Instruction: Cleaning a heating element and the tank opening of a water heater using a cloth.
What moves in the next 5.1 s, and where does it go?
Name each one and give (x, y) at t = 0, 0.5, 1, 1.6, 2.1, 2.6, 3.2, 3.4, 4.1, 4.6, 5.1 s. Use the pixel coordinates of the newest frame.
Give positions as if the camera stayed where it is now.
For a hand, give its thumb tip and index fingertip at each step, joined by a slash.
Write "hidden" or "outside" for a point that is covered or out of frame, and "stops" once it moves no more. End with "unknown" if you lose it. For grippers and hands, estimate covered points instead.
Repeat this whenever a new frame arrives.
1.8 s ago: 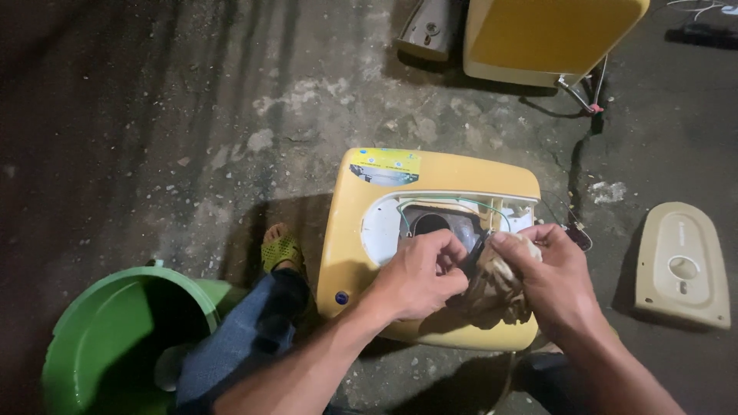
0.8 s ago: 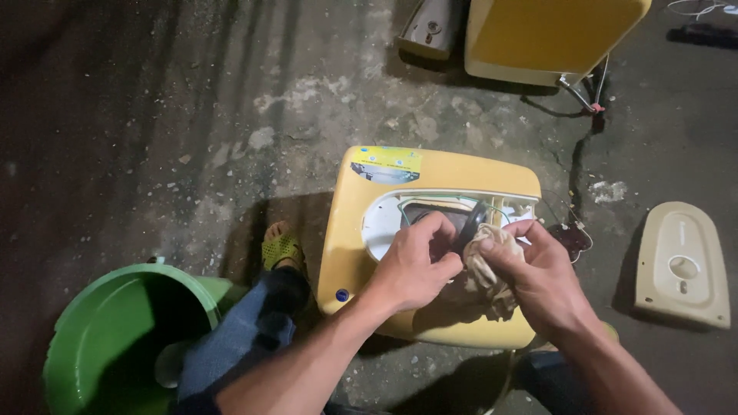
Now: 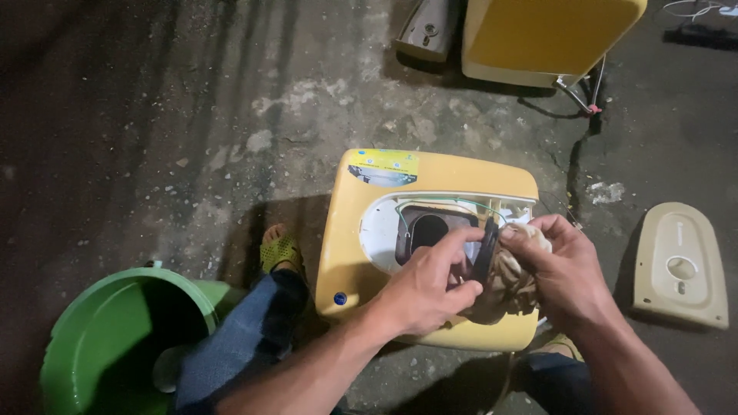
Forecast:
black rubber gasket ring: (485, 252) (475, 245) (478, 247) (462, 249) (479, 240) (481, 232) (478, 243) (456, 234) (471, 238) (478, 227) (469, 259)
stained beige cloth: (512, 272) (490, 283) (499, 277) (487, 297) (493, 299) (488, 283) (506, 268) (501, 266) (546, 240) (485, 270) (541, 232)
left hand: (467, 284)/(476, 232) (452, 258)/(468, 234) (464, 262)/(462, 258) (456, 275)/(457, 264) (449, 281)/(463, 252) (464, 266)/(460, 248) (463, 271)/(465, 265) (445, 251)/(446, 243) (455, 253)/(469, 235) (463, 268)/(466, 243) (467, 243)/(461, 241)
right hand: (511, 234)/(521, 235) (482, 257)/(501, 252) (499, 242)/(506, 243) (484, 262)/(483, 249) (495, 247)/(492, 250) (483, 257)/(496, 248) (517, 229)/(522, 231) (520, 230)/(520, 229) (554, 212)/(565, 209) (472, 255)/(485, 244) (557, 203)/(569, 209)

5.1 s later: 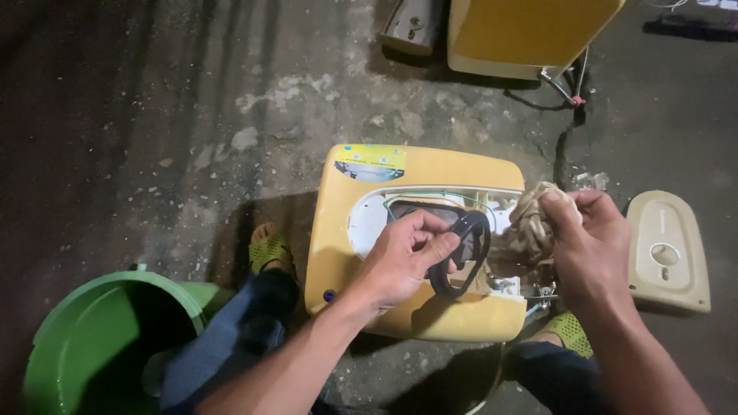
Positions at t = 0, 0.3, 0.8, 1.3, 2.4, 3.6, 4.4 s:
black rubber gasket ring: (460, 254) (456, 252) (467, 266) (444, 265) (453, 243) (442, 245) (452, 249)
stained beige cloth: (532, 225) (498, 245) (543, 222) (495, 258) (487, 264) (484, 256) (530, 244)
left hand: (458, 237)/(452, 236) (454, 249)/(449, 232) (449, 270)/(466, 241) (444, 222)/(450, 238) (457, 258)/(453, 240) stops
right hand: (546, 195)/(558, 201) (500, 214)/(510, 203) (540, 198)/(552, 197) (484, 229)/(494, 223) (468, 241)/(482, 232) (469, 237)/(481, 223) (524, 215)/(536, 212)

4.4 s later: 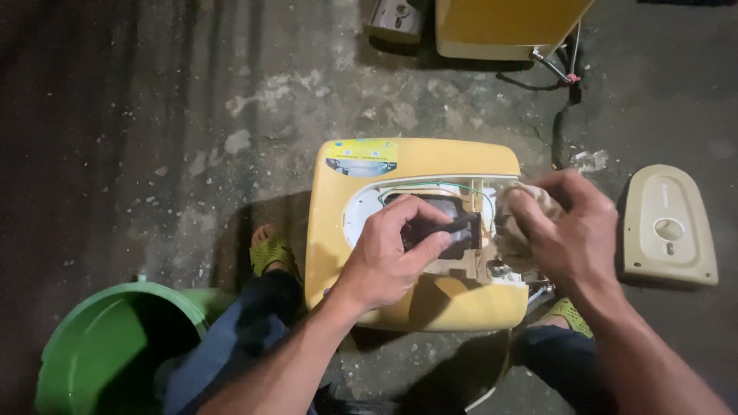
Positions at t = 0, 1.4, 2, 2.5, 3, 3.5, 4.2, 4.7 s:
black rubber gasket ring: (441, 235) (420, 208) (455, 241) (450, 244) (435, 230) (445, 220) (428, 219) (436, 215)
stained beige cloth: (521, 226) (478, 241) (498, 234) (489, 246) (476, 246) (500, 222) (480, 258) (474, 268)
left hand: (443, 242)/(445, 229) (434, 215)/(439, 226) (453, 252)/(438, 278) (444, 247)/(458, 253) (443, 240)/(454, 243) (417, 224)/(435, 214) (412, 220)/(408, 184) (440, 250)/(444, 233)
right hand: (514, 197)/(526, 194) (463, 220)/(472, 209) (483, 204)/(491, 199) (475, 207)/(487, 202) (466, 217)/(477, 206) (502, 188)/(510, 194) (462, 220)/(466, 221) (470, 205)/(469, 214)

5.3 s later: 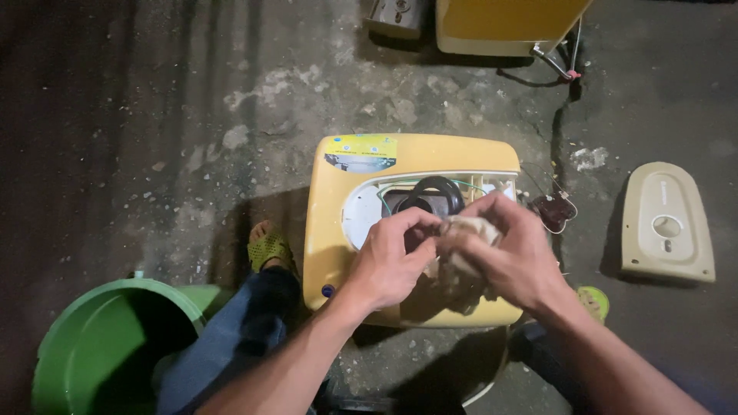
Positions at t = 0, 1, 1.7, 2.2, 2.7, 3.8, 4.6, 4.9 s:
black rubber gasket ring: (434, 206) (413, 218) (389, 193) (400, 204) (411, 208) (409, 208) (427, 200) (415, 196)
stained beige cloth: (464, 257) (468, 252) (456, 274) (455, 268) (454, 262) (464, 248) stops
left hand: (439, 241)/(444, 228) (427, 225)/(427, 222) (389, 177)/(395, 187) (403, 188)/(406, 199) (409, 200)/(409, 204) (420, 214)/(404, 191) (436, 221)/(412, 175) (431, 203)/(406, 168)
right hand: (443, 243)/(460, 220) (452, 230)/(468, 223) (437, 250)/(450, 251) (432, 254)/(447, 253) (434, 239)/(443, 237) (455, 225)/(469, 219) (448, 231)/(461, 224) (455, 229)/(465, 224)

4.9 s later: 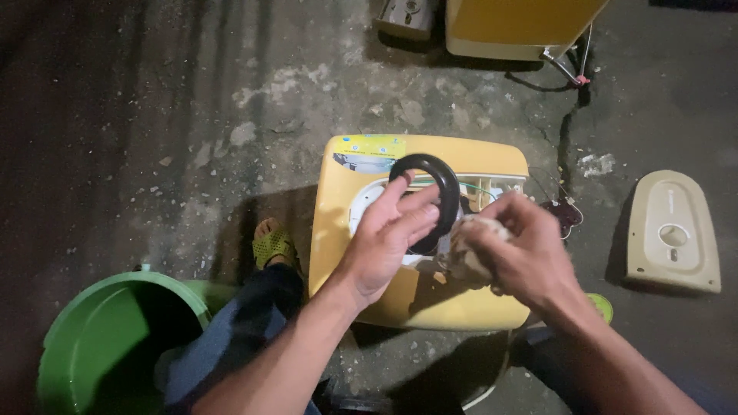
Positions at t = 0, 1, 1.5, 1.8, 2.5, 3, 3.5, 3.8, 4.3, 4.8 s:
black rubber gasket ring: (424, 198) (437, 208) (427, 211) (428, 203) (427, 206) (436, 213) (436, 231) (426, 226) (426, 220) (414, 212)
stained beige cloth: (472, 251) (464, 263) (470, 247) (468, 261) (464, 259) (470, 257) (475, 252) (466, 260) (465, 257) (468, 266)
left hand: (441, 206)/(415, 170) (442, 230)/(445, 205) (458, 246)/(461, 219) (448, 226)/(441, 180) (422, 198)/(429, 181) (440, 238)/(446, 227) (445, 242)/(447, 236) (437, 226)/(438, 222) (435, 219)/(431, 217) (405, 187)/(412, 189)
right hand: (464, 232)/(474, 227) (448, 240)/(455, 231) (463, 226)/(478, 215) (454, 244)/(467, 234) (451, 242)/(453, 225) (459, 233)/(458, 234) (466, 230)/(480, 224) (447, 247)/(459, 241) (451, 241)/(461, 236) (458, 247)/(465, 237)

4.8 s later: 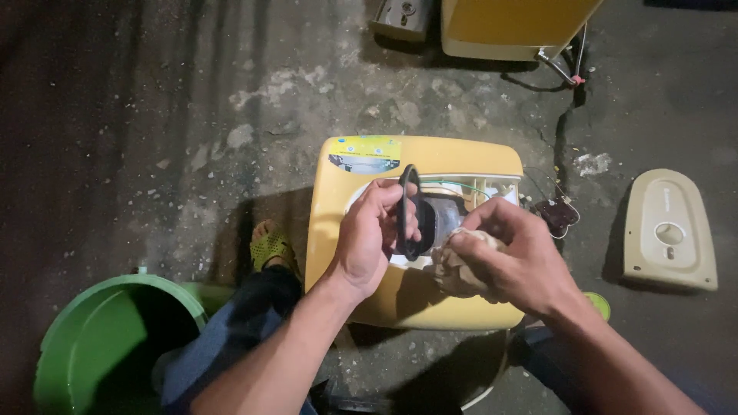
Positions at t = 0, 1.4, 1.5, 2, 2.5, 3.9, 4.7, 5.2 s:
black rubber gasket ring: (409, 212) (423, 228) (415, 222) (427, 235) (428, 227) (421, 227) (422, 223) (409, 222)
stained beige cloth: (464, 265) (461, 270) (460, 263) (472, 247) (449, 267) (459, 264) (436, 279) (452, 281)
left hand: (401, 187)/(407, 189) (405, 185)/(424, 196) (400, 183)/(418, 190) (425, 199)/(435, 205) (407, 184)/(429, 183) (412, 188)/(424, 193) (413, 181)/(431, 182) (396, 176)/(412, 184)
right hand: (453, 246)/(461, 237) (434, 261)/(446, 246) (442, 253)/(450, 246) (463, 228)/(474, 216) (437, 249)/(447, 249) (445, 242)/(461, 241) (420, 264)/(431, 264) (428, 247)/(442, 240)

